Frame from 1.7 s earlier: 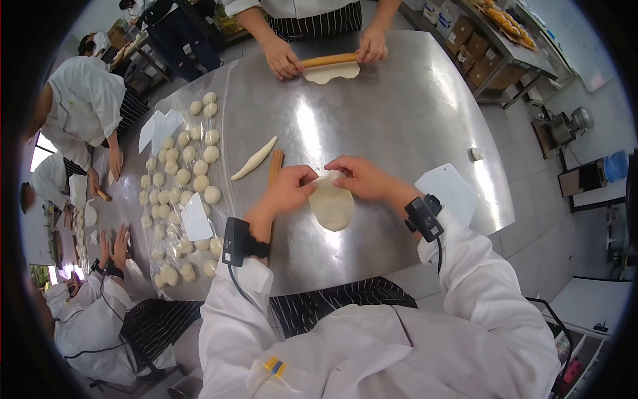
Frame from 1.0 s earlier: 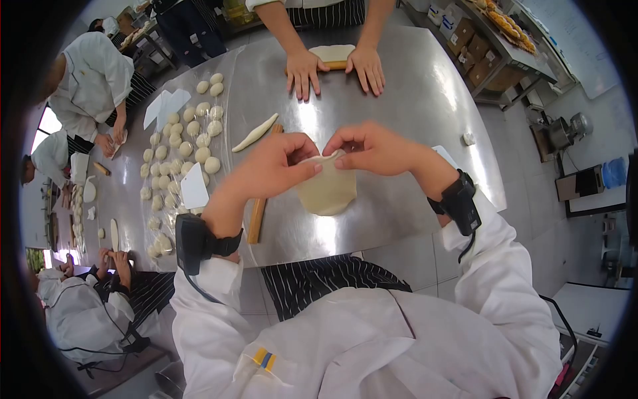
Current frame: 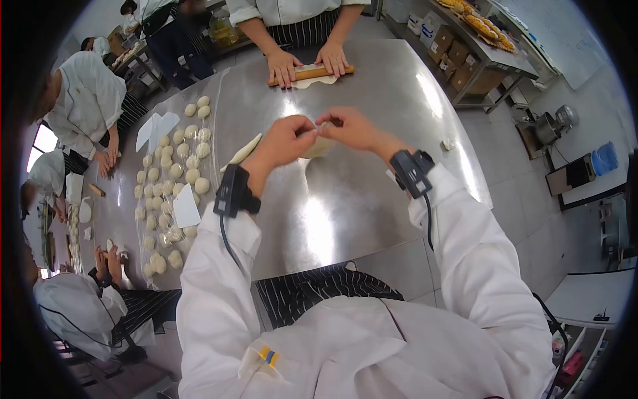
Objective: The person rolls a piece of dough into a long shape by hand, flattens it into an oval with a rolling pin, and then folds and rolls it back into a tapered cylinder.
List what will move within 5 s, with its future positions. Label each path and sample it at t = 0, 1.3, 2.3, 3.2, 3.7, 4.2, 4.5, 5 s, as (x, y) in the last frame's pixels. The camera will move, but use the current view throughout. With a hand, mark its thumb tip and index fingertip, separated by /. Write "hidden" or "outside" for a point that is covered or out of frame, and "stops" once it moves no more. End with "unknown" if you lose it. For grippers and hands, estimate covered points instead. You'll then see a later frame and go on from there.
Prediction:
piece of pale dough: (318, 147) (341, 188) (341, 188) (342, 190) (342, 189) (342, 188) (340, 187) (342, 195)
left hand: (314, 135)/(312, 133) (340, 235)/(344, 223) (348, 256)/(342, 224) (341, 256)/(339, 227) (345, 258)/(342, 228) (347, 259)/(344, 228) (338, 216)/(335, 198) (325, 173)/(331, 158)
right hand: (318, 133)/(317, 127) (360, 233)/(356, 224) (363, 255)/(357, 224) (358, 260)/(352, 234) (360, 254)/(356, 226) (366, 253)/(361, 226) (358, 211)/(354, 194) (345, 167)/(337, 157)

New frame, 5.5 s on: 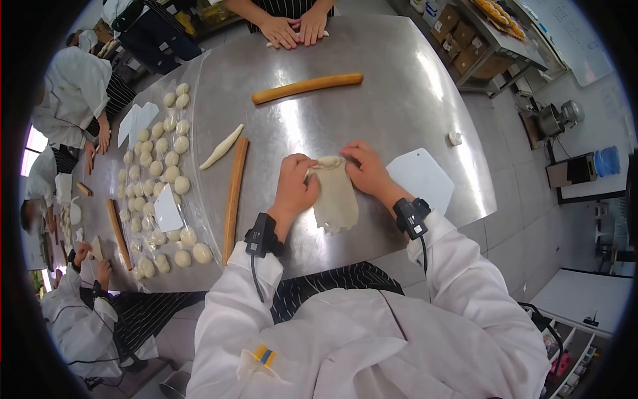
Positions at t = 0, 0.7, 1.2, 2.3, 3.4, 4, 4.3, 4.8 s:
piece of pale dough: (334, 195) (337, 199) (336, 199) (335, 199) (335, 192) (329, 199) (330, 205) (337, 212)
left hand: (315, 180)/(319, 165) (326, 195)/(333, 179) (314, 185)/(321, 169) (328, 210)/(332, 194) (332, 214)/(335, 196) (325, 213)/(327, 201) (331, 228)/(335, 211) (320, 218)/(325, 201)
right hand: (345, 167)/(338, 157) (341, 187)/(333, 178) (349, 175)/(339, 167) (346, 209)/(337, 195) (346, 211)/(338, 202) (338, 208)/(335, 202) (344, 222)/(344, 219) (353, 206)/(345, 196)

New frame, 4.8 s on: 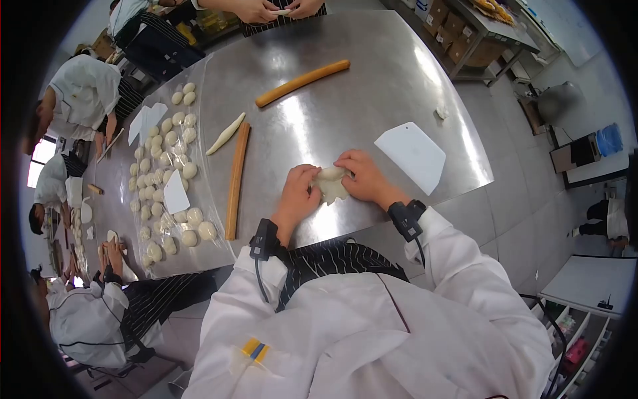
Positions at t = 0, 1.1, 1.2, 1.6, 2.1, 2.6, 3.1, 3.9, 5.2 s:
piece of pale dough: (331, 182) (334, 188) (334, 190) (333, 193) (332, 202) (335, 209) (337, 212) (329, 207) (325, 210)
left hand: (315, 188)/(319, 171) (324, 199)/(328, 185) (324, 205)/(328, 190) (327, 219)/(331, 206) (327, 213)/(327, 196) (332, 220)/(333, 201) (331, 223)/(334, 208) (319, 218)/(317, 205) (314, 222)/(312, 204)
right hand: (346, 176)/(338, 166) (347, 194)/(341, 185) (348, 201)/(342, 190) (351, 213)/(345, 204) (336, 214)/(333, 195) (340, 217)/(334, 196) (339, 219)/(332, 200) (334, 211)/(332, 202) (343, 216)/(335, 201)

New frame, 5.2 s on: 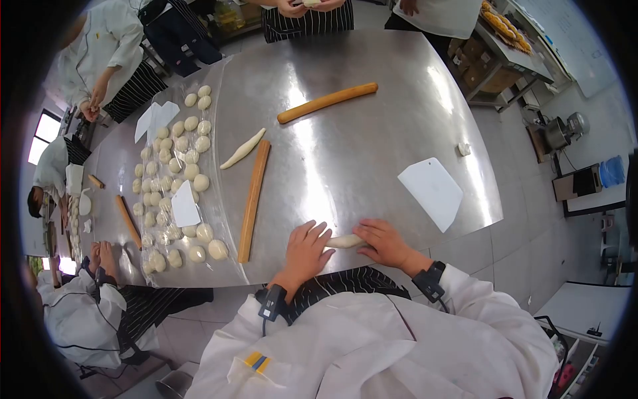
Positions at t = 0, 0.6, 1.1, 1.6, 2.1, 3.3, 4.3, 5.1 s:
piece of pale dough: (345, 241) (335, 202) (338, 214) (341, 225) (336, 213) (345, 235) (343, 216) (348, 194)
left hand: (332, 252)/(333, 235) (308, 203)/(302, 180) (361, 253)/(334, 211) (355, 250)/(335, 211) (274, 193)/(291, 174) (329, 249)/(329, 234) (353, 242)/(337, 200) (341, 196)/(322, 168)
right hand: (361, 248)/(355, 234) (354, 185)/(350, 167) (338, 250)/(344, 213) (338, 244)/(341, 206) (363, 180)/(354, 166) (357, 239)/(349, 228) (336, 233)/(339, 197) (347, 167)/(348, 149)

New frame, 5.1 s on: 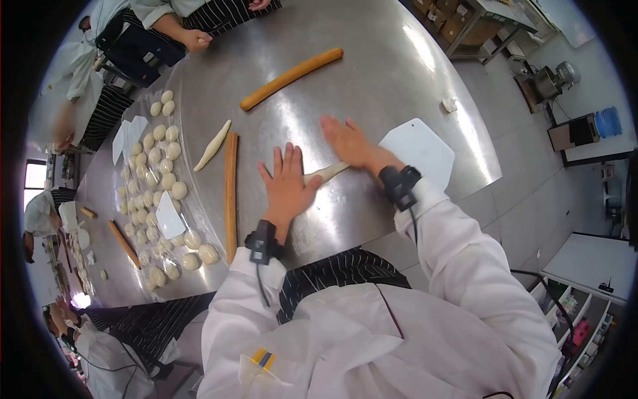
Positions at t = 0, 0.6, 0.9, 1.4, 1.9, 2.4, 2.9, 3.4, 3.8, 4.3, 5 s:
piece of pale dough: (327, 173) (321, 183) (317, 181) (322, 189) (320, 190) (320, 189) (320, 189) (318, 193) (320, 195) (322, 199) (331, 219)
left hand: (319, 176)/(294, 150) (306, 194)/(304, 185) (298, 194)/(298, 183) (290, 216)/(281, 209) (294, 220)/(285, 211) (291, 212)/(284, 204) (296, 209)/(295, 202) (326, 190)/(301, 164) (345, 226)/(320, 187) (332, 208)/(310, 181) (315, 228)/(316, 221)
right hand: (320, 144)/(320, 124) (331, 183)/(325, 172) (332, 177)/(325, 164) (361, 185)/(363, 178) (361, 187)/(363, 180) (359, 192)/(360, 181) (352, 191)/(352, 180) (320, 181)/(320, 153) (322, 223)/(315, 184) (319, 214)/(313, 177) (345, 220)/(339, 215)

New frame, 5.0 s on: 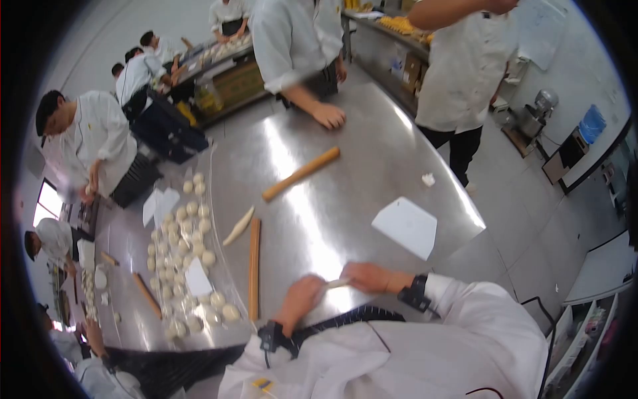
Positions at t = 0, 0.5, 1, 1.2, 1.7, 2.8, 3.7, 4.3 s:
piece of pale dough: (336, 283) (327, 260) (338, 281) (340, 284) (329, 267) (331, 277) (323, 256) (333, 282)
left hand: (323, 291)/(323, 285) (321, 283)/(297, 249) (349, 306)/(329, 278) (333, 308)/(321, 287) (309, 278)/(306, 269) (324, 307)/(314, 285) (304, 282)/(283, 251) (337, 312)/(326, 284)
right hand: (347, 283)/(342, 279) (343, 244)/(338, 227) (343, 301)/(338, 273) (359, 297)/(353, 273) (346, 262)/(344, 253) (357, 291)/(352, 266) (349, 246)/(346, 231) (351, 303)/(339, 281)

